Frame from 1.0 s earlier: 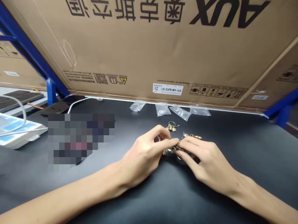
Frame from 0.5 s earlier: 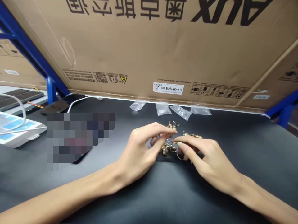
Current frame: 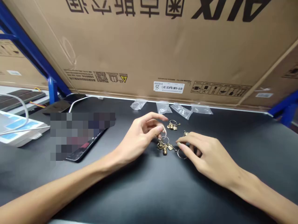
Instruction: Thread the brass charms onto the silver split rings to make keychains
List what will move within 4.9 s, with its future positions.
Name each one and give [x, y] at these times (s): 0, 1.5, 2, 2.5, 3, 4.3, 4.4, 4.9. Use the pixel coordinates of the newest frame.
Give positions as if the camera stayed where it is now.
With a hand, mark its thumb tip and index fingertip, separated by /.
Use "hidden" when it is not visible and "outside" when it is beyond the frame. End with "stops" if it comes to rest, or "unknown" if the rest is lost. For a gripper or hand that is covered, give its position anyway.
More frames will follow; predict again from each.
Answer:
silver split ring with brass charms: [161, 136] [157, 135] [156, 134] [156, 133] stops
silver split ring with brass charms: [182, 154] [182, 154] [186, 145] [176, 144] [183, 146] [172, 138] [173, 139] [175, 143]
left hand: [166, 128]/[168, 123] [154, 131]/[163, 135] [164, 142]/[172, 144] [174, 145]/[174, 151] [183, 150]/[185, 155] [168, 145]/[170, 148] [168, 147]/[170, 150] [171, 150]/[173, 154]
right hand: [182, 146]/[177, 147] [186, 157]/[186, 152] [182, 148]/[184, 150] [179, 147]/[179, 155] [180, 145]/[185, 165] [192, 136]/[191, 140] [189, 139]/[187, 143] [185, 148]/[181, 149]

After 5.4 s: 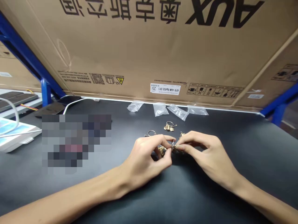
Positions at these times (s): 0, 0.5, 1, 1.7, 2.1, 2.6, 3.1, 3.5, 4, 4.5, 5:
silver split ring with brass charms: [172, 146] [172, 144] [171, 145] [171, 145] [172, 147] [168, 150] [169, 148] [169, 147] [167, 148] [171, 149] [183, 147]
small brass charm: [182, 135] [182, 135] [182, 135] [182, 136] [174, 148] [174, 152] [174, 153] [175, 152] hidden hidden hidden
left hand: [169, 152]/[170, 156] [168, 152]/[170, 156] [167, 150]/[169, 154] [166, 149]/[169, 153] [167, 150]/[171, 153] [166, 142]/[169, 144] [164, 145]/[168, 144] [164, 141]/[160, 149] [168, 141]/[159, 162] [170, 145]/[167, 160] [152, 131]/[156, 129]
right hand: [179, 145]/[177, 150] [180, 143]/[178, 147] [187, 136]/[182, 133] [187, 136]/[184, 137] [182, 148]/[178, 148] [182, 152]/[178, 152] [182, 151]/[178, 151] [182, 150]/[178, 150] [180, 153]/[175, 153] [179, 151]/[176, 149] [183, 138]/[184, 144]

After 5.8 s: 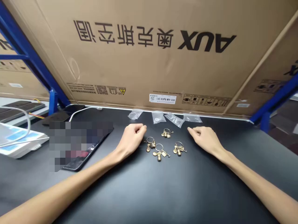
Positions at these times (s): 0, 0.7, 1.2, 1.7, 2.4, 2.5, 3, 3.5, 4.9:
silver split ring with brass charms: [150, 144] [150, 144] [150, 144] [150, 144] [150, 144] [150, 144] [150, 144] [159, 142] [166, 139]
left hand: [146, 128]/[138, 135] [143, 128]/[133, 133] [144, 129]/[134, 133] [144, 129]/[135, 135] [146, 128]/[136, 134] [147, 128]/[136, 134] [151, 127]/[140, 135] [152, 136]/[150, 138] [158, 134]/[158, 138]
right hand: [188, 129]/[199, 140] [185, 132]/[193, 145] [185, 132]/[192, 145] [185, 133]/[191, 146] [185, 132]/[191, 146] [185, 132]/[192, 146] [187, 134]/[195, 146] [187, 135]/[198, 145] [163, 146]/[159, 153]

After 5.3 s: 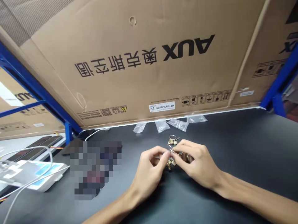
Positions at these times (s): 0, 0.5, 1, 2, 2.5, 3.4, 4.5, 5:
silver split ring with brass charms: [170, 151] [171, 152] [170, 154] [169, 155] [156, 146] hidden hidden hidden
silver split ring with brass charms: [171, 163] [171, 163] [171, 163] [171, 163] [171, 163] [169, 163] [170, 159] [172, 155]
bunch of brass charms: hidden hidden hidden hidden [183, 152] hidden [191, 142] [191, 142]
left hand: [171, 152]/[171, 158] [171, 150]/[172, 157] [167, 157]/[169, 161] [167, 153]/[172, 150] [153, 145]/[161, 144] [163, 153]/[162, 157] [164, 152]/[167, 153] [166, 149]/[169, 146]
right hand: [174, 154]/[172, 158] [176, 153]/[174, 157] [172, 159]/[171, 168] [173, 161]/[175, 172] [182, 145]/[183, 153] [183, 148]/[187, 152] [172, 160]/[169, 164] [174, 155]/[175, 163]

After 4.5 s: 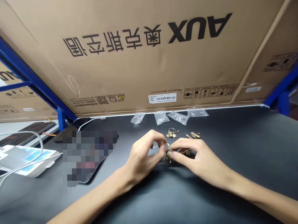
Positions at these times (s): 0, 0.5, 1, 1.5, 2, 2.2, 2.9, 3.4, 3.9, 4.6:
silver split ring with brass charms: [169, 152] [170, 148] [168, 151] [172, 147] [171, 147] [171, 147] [170, 146] [172, 147] [170, 143] [166, 152]
brass gourd, key and pendant charms: hidden hidden hidden hidden hidden hidden hidden hidden [176, 154] [175, 163]
left hand: [162, 144]/[165, 145] [165, 142]/[168, 138] [164, 144]/[166, 141] [170, 152]/[175, 150] [170, 146]/[173, 152] [170, 147]/[172, 152] [168, 147]/[170, 152] [167, 149]/[169, 150] [161, 143]/[166, 142] [163, 146]/[173, 150]
right hand: [171, 153]/[167, 157] [173, 149]/[173, 157] [172, 154]/[174, 162] [175, 154]/[176, 160] [175, 151]/[174, 155] [175, 151]/[175, 154] [177, 148]/[179, 150] [174, 152]/[177, 161] [174, 146]/[178, 158] [173, 154]/[177, 167]

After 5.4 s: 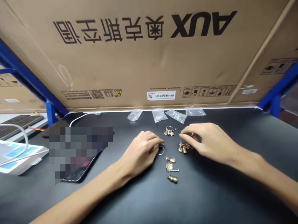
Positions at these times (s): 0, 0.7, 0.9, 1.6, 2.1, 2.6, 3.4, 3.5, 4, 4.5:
silver split ring with brass charms: [184, 147] [180, 141] [179, 145] [172, 142] [172, 142] [172, 145] [171, 149] [171, 151] [171, 147] [168, 149]
left hand: [157, 145]/[164, 145] [159, 143]/[167, 141] [164, 143]/[171, 139] [173, 147]/[175, 148] [175, 145]/[176, 148] [174, 146]/[174, 154] [167, 148]/[169, 151] [167, 148]/[169, 151] [161, 148]/[165, 148] [165, 143]/[170, 140]
right hand: [183, 139]/[182, 141] [187, 134]/[186, 138] [183, 137]/[183, 140] [176, 143]/[168, 137] [175, 144]/[169, 145] [178, 145]/[171, 144] [172, 149]/[172, 160] [172, 149]/[174, 162] [172, 148]/[177, 163] [170, 150]/[176, 164]

